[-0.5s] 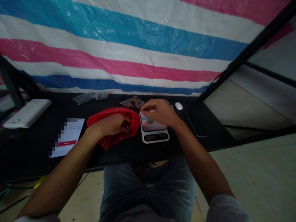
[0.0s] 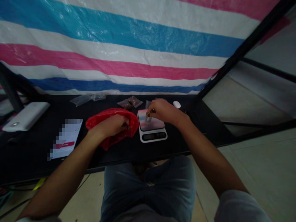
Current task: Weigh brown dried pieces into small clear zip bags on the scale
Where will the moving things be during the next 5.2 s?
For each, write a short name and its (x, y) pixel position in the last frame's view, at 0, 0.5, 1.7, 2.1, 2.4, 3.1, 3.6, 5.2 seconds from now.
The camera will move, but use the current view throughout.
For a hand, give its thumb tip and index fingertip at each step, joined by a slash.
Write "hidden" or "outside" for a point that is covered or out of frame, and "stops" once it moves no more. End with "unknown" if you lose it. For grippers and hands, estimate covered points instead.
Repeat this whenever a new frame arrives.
left hand: (126, 127)/(128, 129) (125, 125)/(128, 127) (134, 121)/(138, 125) (144, 115)/(147, 118) (147, 113)/(149, 115) (149, 111)/(152, 113) (149, 111)/(155, 111) unknown
right hand: (151, 114)/(147, 116) (151, 114)/(147, 116) (150, 110)/(146, 108) (148, 110)/(142, 105) (150, 107)/(144, 105) (156, 121)/(154, 124) (154, 111)/(152, 112) (153, 114)/(151, 114)

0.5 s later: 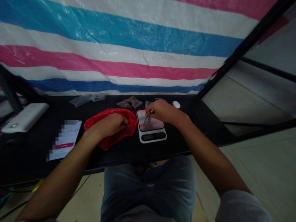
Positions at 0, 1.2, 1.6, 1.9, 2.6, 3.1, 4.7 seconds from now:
left hand: (125, 125)/(128, 127) (134, 122)/(137, 125) (144, 116)/(147, 118) (146, 113)/(148, 116) (148, 111)/(152, 113) (148, 111)/(154, 112) unknown
right hand: (150, 115)/(146, 116) (149, 110)/(145, 108) (148, 110)/(142, 105) (149, 108)/(143, 105) (156, 121)/(153, 124) (154, 111)/(151, 112) (153, 114)/(150, 115)

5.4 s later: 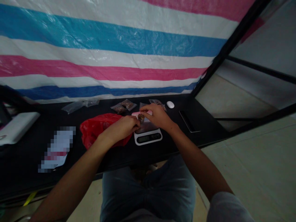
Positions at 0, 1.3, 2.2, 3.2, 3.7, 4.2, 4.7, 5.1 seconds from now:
left hand: (137, 127)/(141, 130) (137, 128)/(140, 132) (141, 113)/(144, 116) (124, 129)/(127, 126) (117, 120)/(120, 122) (116, 137)/(119, 134) (130, 117)/(132, 118) (136, 115)/(140, 114)
right hand: (141, 113)/(138, 113) (143, 114)/(141, 116) (151, 115)/(150, 117) (141, 113)/(140, 116) (142, 108)/(144, 110) (141, 111)/(141, 112) stops

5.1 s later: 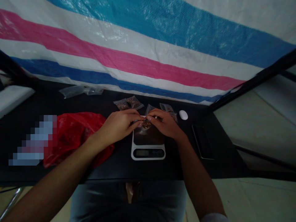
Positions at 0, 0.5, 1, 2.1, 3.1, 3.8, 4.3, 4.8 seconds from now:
left hand: (141, 122)/(146, 120) (142, 122)/(149, 119) (136, 118)/(141, 114) (145, 117)/(149, 114) (135, 117)/(138, 118) (146, 119)/(150, 118) (144, 118)/(149, 118) (143, 117)/(149, 112)
right hand: (147, 117)/(146, 121) (149, 117)/(145, 118) (151, 114)/(147, 112) (158, 109)/(155, 108) (146, 120)/(142, 118) (149, 117)/(147, 119) (150, 118)/(150, 119) (148, 121)/(146, 122)

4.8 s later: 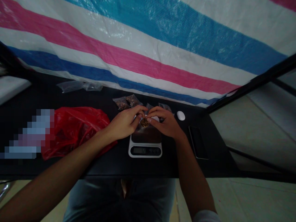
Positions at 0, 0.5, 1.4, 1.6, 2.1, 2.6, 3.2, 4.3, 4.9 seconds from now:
small clear zip bag: (164, 107) (164, 107) (164, 107) (164, 107) (172, 108) (177, 98) hidden (130, 124) (130, 122)
left hand: (142, 115)/(148, 111) (141, 114)/(147, 111) (138, 111)/(144, 111) (138, 111)/(143, 111) (137, 110)/(142, 110) (137, 108)/(142, 105) (149, 132)/(152, 108) (139, 130)/(137, 119) (143, 127)/(138, 121)
right hand: (146, 119)/(145, 121) (169, 104)/(165, 99) (164, 113)/(162, 105) (165, 113)/(159, 104) (170, 111)/(168, 108) (181, 101)/(180, 105) (146, 130)/(145, 128) (146, 130)/(145, 121) (146, 125)/(141, 118)

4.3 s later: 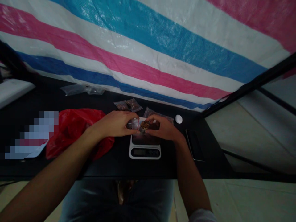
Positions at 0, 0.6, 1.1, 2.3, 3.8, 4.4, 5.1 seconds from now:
small measuring cup: (148, 125) (147, 123) (144, 120) (153, 118) hidden hidden hidden
small clear zip bag: (135, 124) (136, 123) (139, 120) (138, 119) (145, 114) (144, 118) (143, 123)
bunch of brown dried pieces: (146, 124) (143, 123) hidden (139, 119) (145, 115) (143, 120) (143, 125)
left hand: (139, 131)/(137, 121) (143, 129)/(138, 123) (145, 127)/(143, 122) (149, 128)/(141, 117) (148, 120)/(150, 113) (143, 110)/(145, 112) (147, 117)/(146, 118)
right hand: (146, 132)/(145, 123) (146, 127)/(142, 120) (144, 123)/(142, 114) (150, 121)/(153, 112) (155, 111)/(155, 115) (151, 115)/(151, 119) (148, 118)/(148, 121)

